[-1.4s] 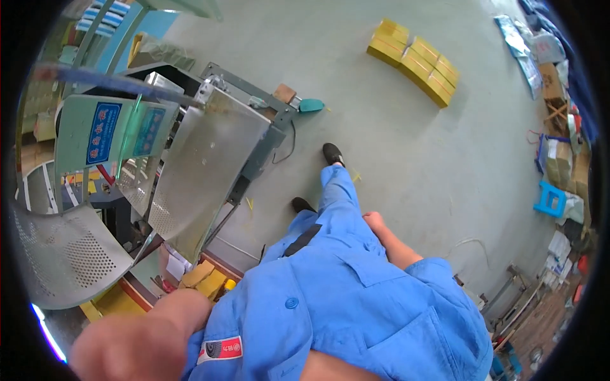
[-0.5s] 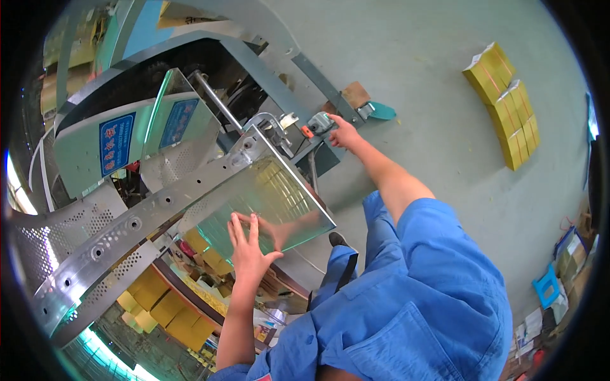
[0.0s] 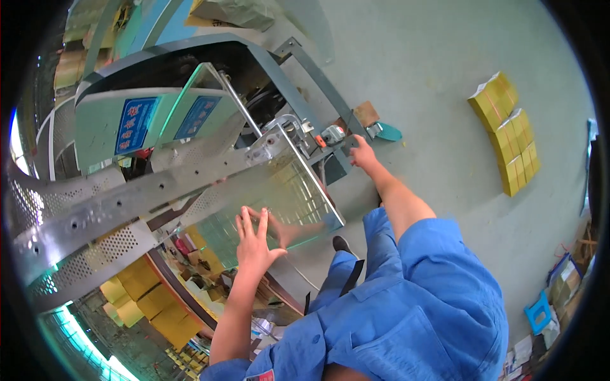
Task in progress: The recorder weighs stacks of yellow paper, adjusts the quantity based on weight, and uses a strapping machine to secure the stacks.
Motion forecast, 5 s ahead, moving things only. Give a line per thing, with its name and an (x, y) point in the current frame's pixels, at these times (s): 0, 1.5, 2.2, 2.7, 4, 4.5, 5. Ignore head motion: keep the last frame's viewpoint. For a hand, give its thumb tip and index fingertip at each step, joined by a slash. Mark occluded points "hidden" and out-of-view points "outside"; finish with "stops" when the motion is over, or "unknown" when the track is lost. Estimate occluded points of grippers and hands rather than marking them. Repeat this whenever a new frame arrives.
stack of white paper sheets: hidden (193, 244) (191, 237) hidden hidden (173, 341) (200, 356)
left hand: (283, 253)/(264, 209) (268, 332)/(265, 329) (212, 320)/(207, 319) (210, 321)/(207, 319) (207, 316)/(202, 317) (205, 333)/(202, 333) (208, 338)/(210, 334)
right hand: (351, 150)/(353, 135) (261, 259)/(264, 257) (206, 224)/(202, 215) (208, 224)/(205, 218) (207, 222)/(206, 219) (177, 312)/(175, 310) (211, 341)/(208, 335)

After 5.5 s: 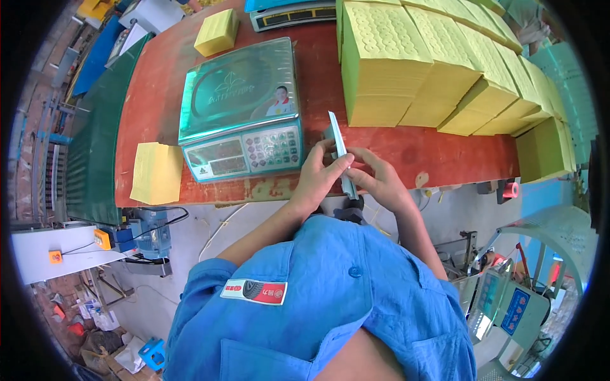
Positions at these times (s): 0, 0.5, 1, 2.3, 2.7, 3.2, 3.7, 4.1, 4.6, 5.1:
stack of white paper sheets: (341, 154) (316, 115) (238, 110) (208, 108) (212, 107) (189, 105) (206, 108) (210, 106) (210, 96) (210, 96)
white cover sheet: hidden hidden hidden hidden hidden (186, 129) (159, 141) (160, 151) (164, 146) (185, 145)
left hand: (349, 156)/(341, 144) (323, 152)/(305, 119) (208, 140)/(195, 133) (169, 166)/(176, 159) (178, 153)/(188, 148) (179, 134)/(190, 133) (149, 158)/(153, 156) (150, 170)/(154, 166) (155, 163)/(161, 155) (177, 160)/(183, 143)
right hand: (349, 171)/(347, 154) (321, 173)/(317, 124) (257, 109)/(241, 98) (228, 111)/(231, 110) (232, 108)/(235, 107) (218, 142)/(206, 135) (230, 126)/(223, 114) (231, 111)/(232, 108) (235, 97)/(232, 96) (216, 176)/(207, 152)

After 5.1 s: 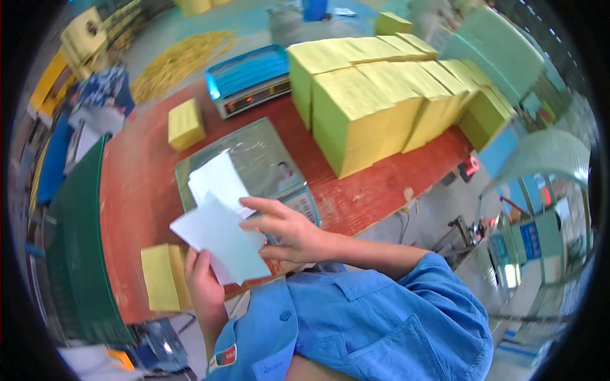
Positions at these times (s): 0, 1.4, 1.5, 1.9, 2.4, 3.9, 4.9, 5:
stack of yellow paper: (351, 122) (351, 122) (351, 122) (351, 122) (351, 122) (353, 132) (367, 182) (367, 216)
white cover sheet: (208, 233) (336, 98) (337, 97) (332, 96) (335, 97) (339, 104) (381, 168) (393, 191)
white cover sheet: (240, 255) (377, 190) (377, 191) (377, 190) (379, 190) (388, 196) (397, 239) (392, 243)
left hand: (205, 251)/(205, 232) (317, 91)/(316, 87) (319, 91)/(317, 87) (314, 92)/(313, 89) (323, 95)/(318, 91) (348, 93)/(337, 83) (382, 161)/(384, 137) (391, 187)/(399, 161)
right hand: (266, 250)/(253, 230) (390, 191)/(383, 181) (390, 192)/(383, 183) (390, 192)/(385, 182) (391, 192)/(385, 183) (403, 197)/(397, 185) (397, 227)/(397, 230) (392, 235)/(389, 237)

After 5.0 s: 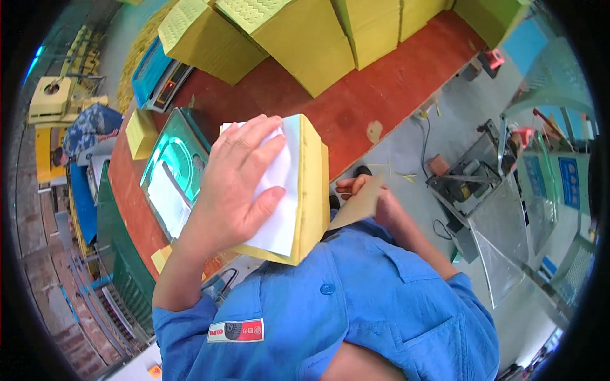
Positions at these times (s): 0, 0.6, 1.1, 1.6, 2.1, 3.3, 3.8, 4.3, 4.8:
stack of yellow paper: (297, 190) (277, 175) (437, 221) (483, 248) (485, 250) (493, 254) (511, 250) (516, 247) (528, 258)
white cover sheet: (272, 190) (226, 172) (407, 206) (469, 217) hidden hidden (518, 224) (517, 238) (514, 232)
white cover sheet: (357, 204) (339, 197) (476, 263) (510, 280) (503, 275) (511, 277) hidden hidden hidden
left hand: (270, 183)/(279, 134) (223, 165)/(212, 123) (413, 196)/(418, 176) (473, 222)/(474, 215) (487, 226)/(485, 222) (491, 230)/(486, 227) (509, 249)/(507, 236) (511, 260)/(512, 252) (508, 256)/(508, 246)
right hand: (358, 193)/(353, 196) (347, 204)/(337, 189) (478, 270)/(477, 256) (511, 281)/(509, 272) (504, 273)/(508, 262) (516, 279)/(510, 267) (525, 280)/(526, 270) (523, 279)/(524, 280) (540, 299)/(552, 295)

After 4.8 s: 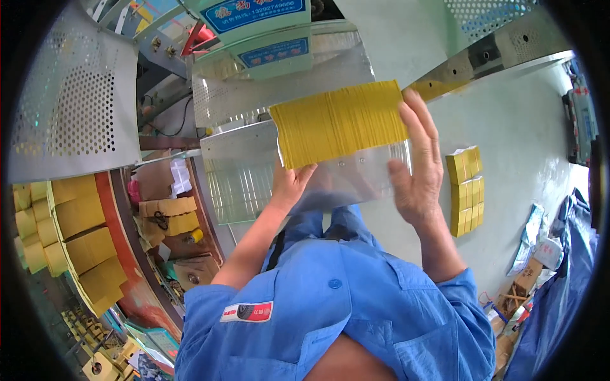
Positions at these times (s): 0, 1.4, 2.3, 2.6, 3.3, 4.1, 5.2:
stack of yellow paper: (339, 124) (328, 149) (327, 154) (325, 121) (317, 104) (320, 102) (330, 123)
left hand: (313, 165)/(306, 156) (284, 159)/(280, 152) (264, 151)/(287, 141) (260, 117)/(283, 106) (265, 111)/(268, 97) (273, 104)/(283, 97) (282, 134)/(289, 123)
right hand: (386, 153)/(400, 108) (372, 138)/(378, 125) (384, 139)/(373, 125) (381, 104)/(365, 96) (378, 97)/(361, 89) (375, 93)/(361, 88) (384, 116)/(367, 107)

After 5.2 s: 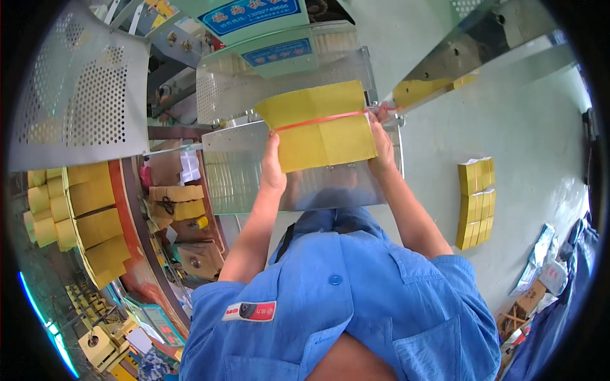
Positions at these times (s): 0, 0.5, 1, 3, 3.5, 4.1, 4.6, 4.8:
stack of yellow paper: (319, 127) (319, 92) (334, 59) (287, 169) (290, 168) (296, 168) (289, 170) (296, 168)
white cover sheet: hidden (369, 97) hidden hidden (334, 146) (336, 145) hidden hidden
left hand: (272, 135)/(282, 124) (280, 68)/(291, 67) (324, 25)/(327, 34) (235, 164)/(236, 150) (233, 158)/(217, 142) (319, 116)/(321, 110) (200, 145)/(206, 136) (242, 167)/(256, 159)
right hand: (374, 122)/(359, 111) (371, 103)/(362, 97) (384, 68)/(371, 54) (326, 134)/(318, 119) (354, 132)/(348, 121) (357, 181)/(355, 175) (368, 146)/(363, 132) (341, 131)/(338, 123)

